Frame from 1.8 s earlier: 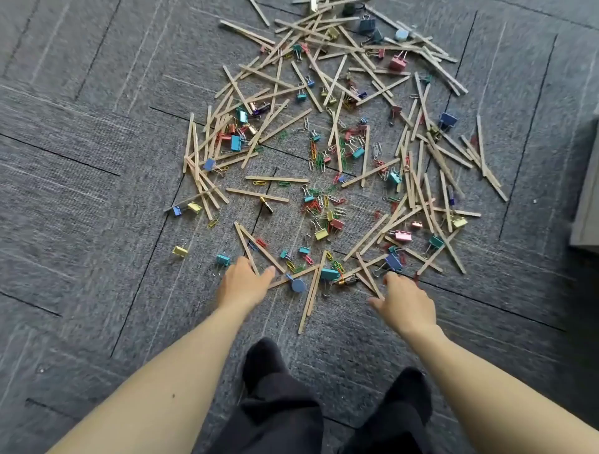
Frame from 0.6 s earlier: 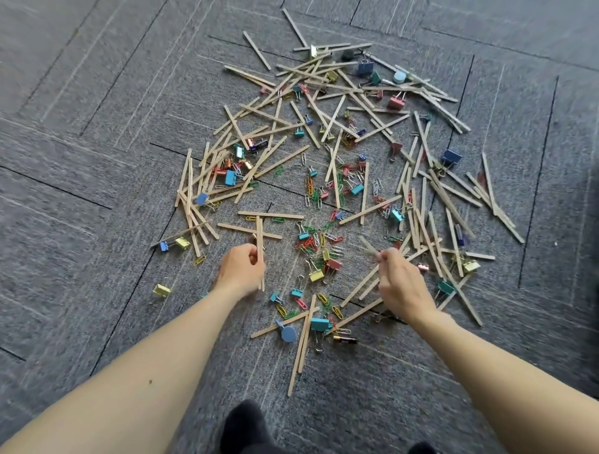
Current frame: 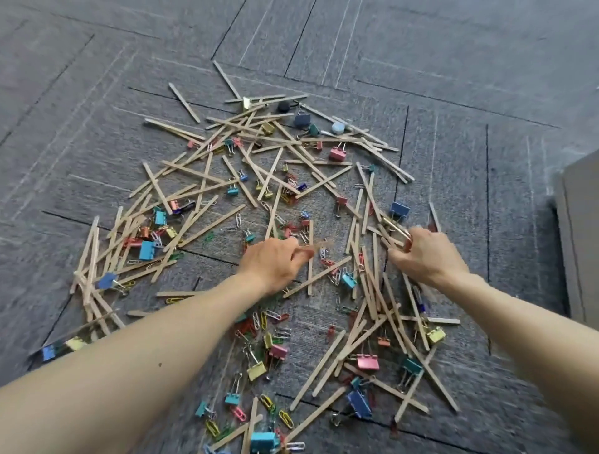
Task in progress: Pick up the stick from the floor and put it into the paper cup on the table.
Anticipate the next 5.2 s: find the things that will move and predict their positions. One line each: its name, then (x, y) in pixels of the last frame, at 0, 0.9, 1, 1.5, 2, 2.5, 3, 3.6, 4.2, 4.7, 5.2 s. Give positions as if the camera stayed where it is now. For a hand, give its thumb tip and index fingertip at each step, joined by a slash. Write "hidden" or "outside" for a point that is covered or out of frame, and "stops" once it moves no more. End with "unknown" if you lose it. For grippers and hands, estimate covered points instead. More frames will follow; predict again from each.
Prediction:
bunch of wooden sticks: (307, 247) (306, 251) (307, 249) (310, 234) (357, 210) (332, 260) (335, 225) (364, 218) (353, 231) (341, 220) (332, 248)
bunch of wooden sticks: (398, 232) (398, 225) (389, 231) (406, 228) (409, 254) (421, 239) (404, 252) (403, 276) (422, 274) (437, 263) (375, 258)
left hand: (309, 248)/(289, 261) (309, 249)/(291, 259) (310, 249)/(293, 259) (308, 234)/(297, 251) (362, 223)/(345, 236) (324, 272)/(316, 274) (337, 234)/(341, 237) (372, 238)/(353, 241) (347, 239)/(346, 249) (345, 229)/(345, 238) (332, 268)/(309, 266)
right hand: (394, 250)/(408, 252) (394, 246)/(403, 240) (403, 240)/(406, 244) (428, 241)/(423, 247) (401, 281)/(420, 282) (417, 253)/(414, 263) (389, 276)/(398, 283) (395, 302)/(410, 308) (412, 270)/(405, 276) (423, 262)/(417, 257) (375, 283)/(381, 292)

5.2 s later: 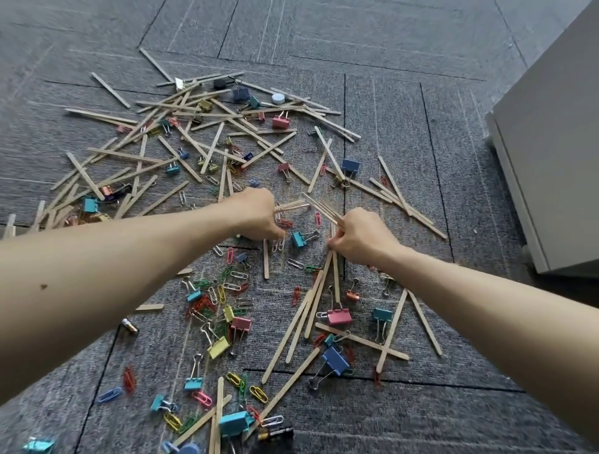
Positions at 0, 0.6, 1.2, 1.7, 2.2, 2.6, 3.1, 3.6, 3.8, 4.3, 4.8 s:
bunch of wooden sticks: (283, 208) (273, 213) (287, 214) (283, 195) (302, 231) (321, 277) (323, 296) (336, 265) (362, 255) (383, 330) (368, 270)
bunch of wooden sticks: (329, 214) (399, 200) (401, 180) (389, 182) (388, 190) (422, 238) (416, 277) (443, 243) (448, 244) (443, 247) (458, 246)
left hand: (287, 232)/(261, 231) (273, 240)/(258, 239) (291, 208)/(287, 222) (299, 202)/(292, 209) (324, 233)/(298, 258) (325, 303)/(300, 296) (315, 300)/(303, 293) (325, 277)/(325, 279) (367, 268)/(362, 276) (361, 329)/(349, 323) (364, 279)/(347, 281)
right hand: (333, 240)/(341, 247) (378, 181)/(371, 199) (382, 175)/(372, 182) (363, 172)/(354, 187) (370, 174)/(363, 195) (401, 268)/(422, 273) (419, 293)/(425, 299) (439, 252)/(440, 263) (445, 246)/(453, 261) (432, 275)/(437, 261) (460, 262)/(453, 263)

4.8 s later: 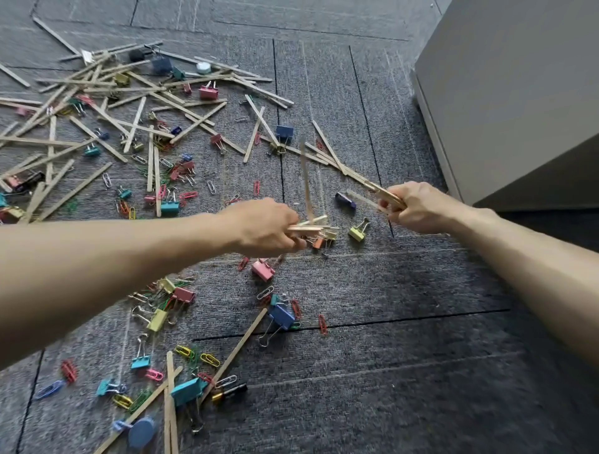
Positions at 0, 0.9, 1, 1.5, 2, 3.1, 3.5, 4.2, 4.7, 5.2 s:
bunch of wooden sticks: (304, 228) (221, 139) (217, 138) (227, 141) (221, 136) (203, 145) (207, 146) (122, 142) (158, 143) (141, 143)
bunch of wooden sticks: (387, 197) (351, 132) (342, 133) (329, 152) (320, 138) (331, 156) (325, 162) (295, 144) (302, 134) (276, 96)
left hand: (302, 237)/(285, 241) (233, 160)/(213, 145) (227, 159)/(206, 141) (220, 151)/(216, 158) (232, 145)/(222, 161) (216, 155)/(205, 168) (218, 155)/(207, 171) (145, 151)/(127, 159) (166, 165)/(152, 167) (146, 151)/(142, 161)
right hand: (391, 212)/(385, 213) (335, 154)/(353, 150) (325, 161)/(348, 153) (335, 167)/(339, 167) (323, 144)/(324, 150) (337, 165)/(341, 170) (343, 175)/(339, 172) (303, 159)/(309, 160) (316, 149)/(315, 151) (259, 114)/(274, 118)

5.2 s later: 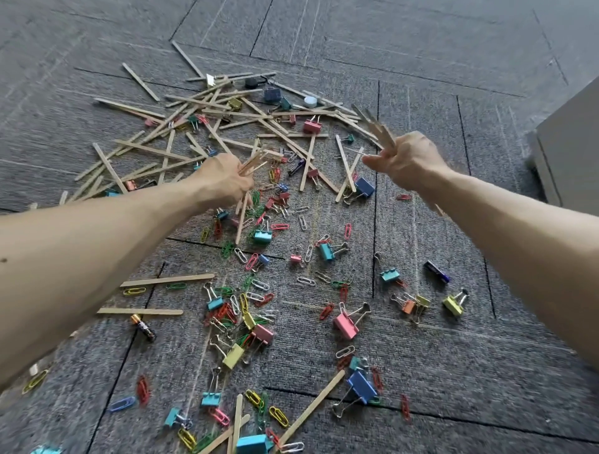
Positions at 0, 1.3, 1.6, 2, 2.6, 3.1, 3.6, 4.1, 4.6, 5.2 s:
bunch of wooden sticks: (246, 169) (169, 294) (183, 221) (222, 196) (218, 171) hidden hidden hidden hidden hidden
bunch of wooden sticks: (387, 143) (344, 163) (367, 157) (331, 178) (356, 114) hidden hidden hidden hidden hidden
left hand: (249, 177)/(243, 186) (155, 301)/(136, 304) (194, 228)/(178, 248) (244, 197)/(233, 206) (235, 151)/(238, 162) unknown
right hand: (366, 158)/(378, 163) (356, 183)/(355, 184) (363, 171)/(362, 180) (333, 200)/(338, 194) (336, 130)/(335, 139) unknown

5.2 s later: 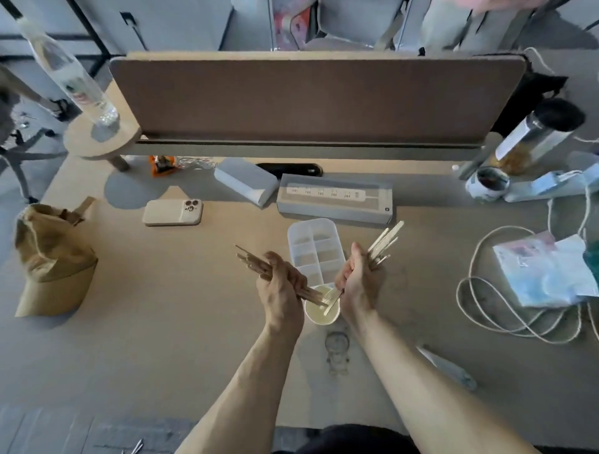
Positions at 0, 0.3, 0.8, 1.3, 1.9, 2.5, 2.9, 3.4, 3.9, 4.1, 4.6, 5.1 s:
bunch of wooden sticks: (281, 278) (274, 287) (289, 310) (292, 326) (192, 346) (189, 347) hidden hidden hidden hidden hidden hidden
bunch of wooden sticks: (367, 262) (353, 275) (328, 302) (323, 321) (223, 336) (215, 336) hidden hidden hidden hidden hidden hidden
white paper cup: (322, 306) (322, 306) (322, 306) (307, 321) (215, 345) (202, 357) hidden hidden hidden hidden hidden hidden
left hand: (273, 248)/(283, 275) (274, 264)/(287, 288) (297, 290)/(304, 311) (308, 334)/(293, 319) (205, 354)/(206, 357) outside outside outside outside outside outside outside
right hand: (353, 245)/(357, 272) (340, 265)/(338, 289) (310, 297)/(318, 297) (303, 332)/(306, 310) (220, 363)/(221, 332) outside outside outside outside outside outside outside

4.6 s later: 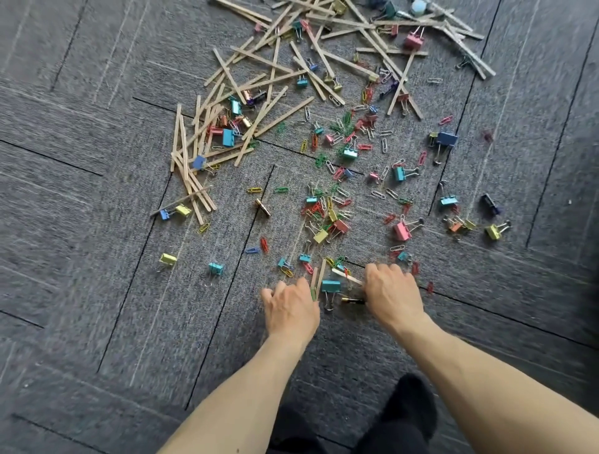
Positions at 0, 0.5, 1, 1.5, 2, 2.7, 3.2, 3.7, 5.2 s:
small bunch of wooden sticks: (317, 283) (314, 284) (296, 255) (229, 185) (183, 144) (188, 139) (206, 137) (243, 122) (238, 121)
wooden stick: (351, 278) (353, 267) (329, 233) (267, 161) (228, 129) (228, 115) hidden hidden hidden
small bunch of wooden sticks: (183, 154) (183, 154) (183, 154) (183, 154) (183, 154) (183, 154) (183, 154) (182, 159) (192, 127)
left hand: (315, 292)/(305, 289) (306, 291)/(306, 297) (296, 251)/(299, 250) (228, 175)/(236, 170) (188, 155)/(175, 128) (189, 142)/(177, 121) (209, 139)/(202, 123) (178, 153)/(163, 174) (190, 124)/(199, 127)
right hand: (375, 273)/(371, 278) (357, 278)/(349, 279) (316, 237)/(318, 255) (264, 159)/(287, 177) (220, 131)/(235, 135) (217, 116)/(242, 132) (197, 118)/(210, 134) (226, 98)/(226, 112) (206, 121)/(217, 129)

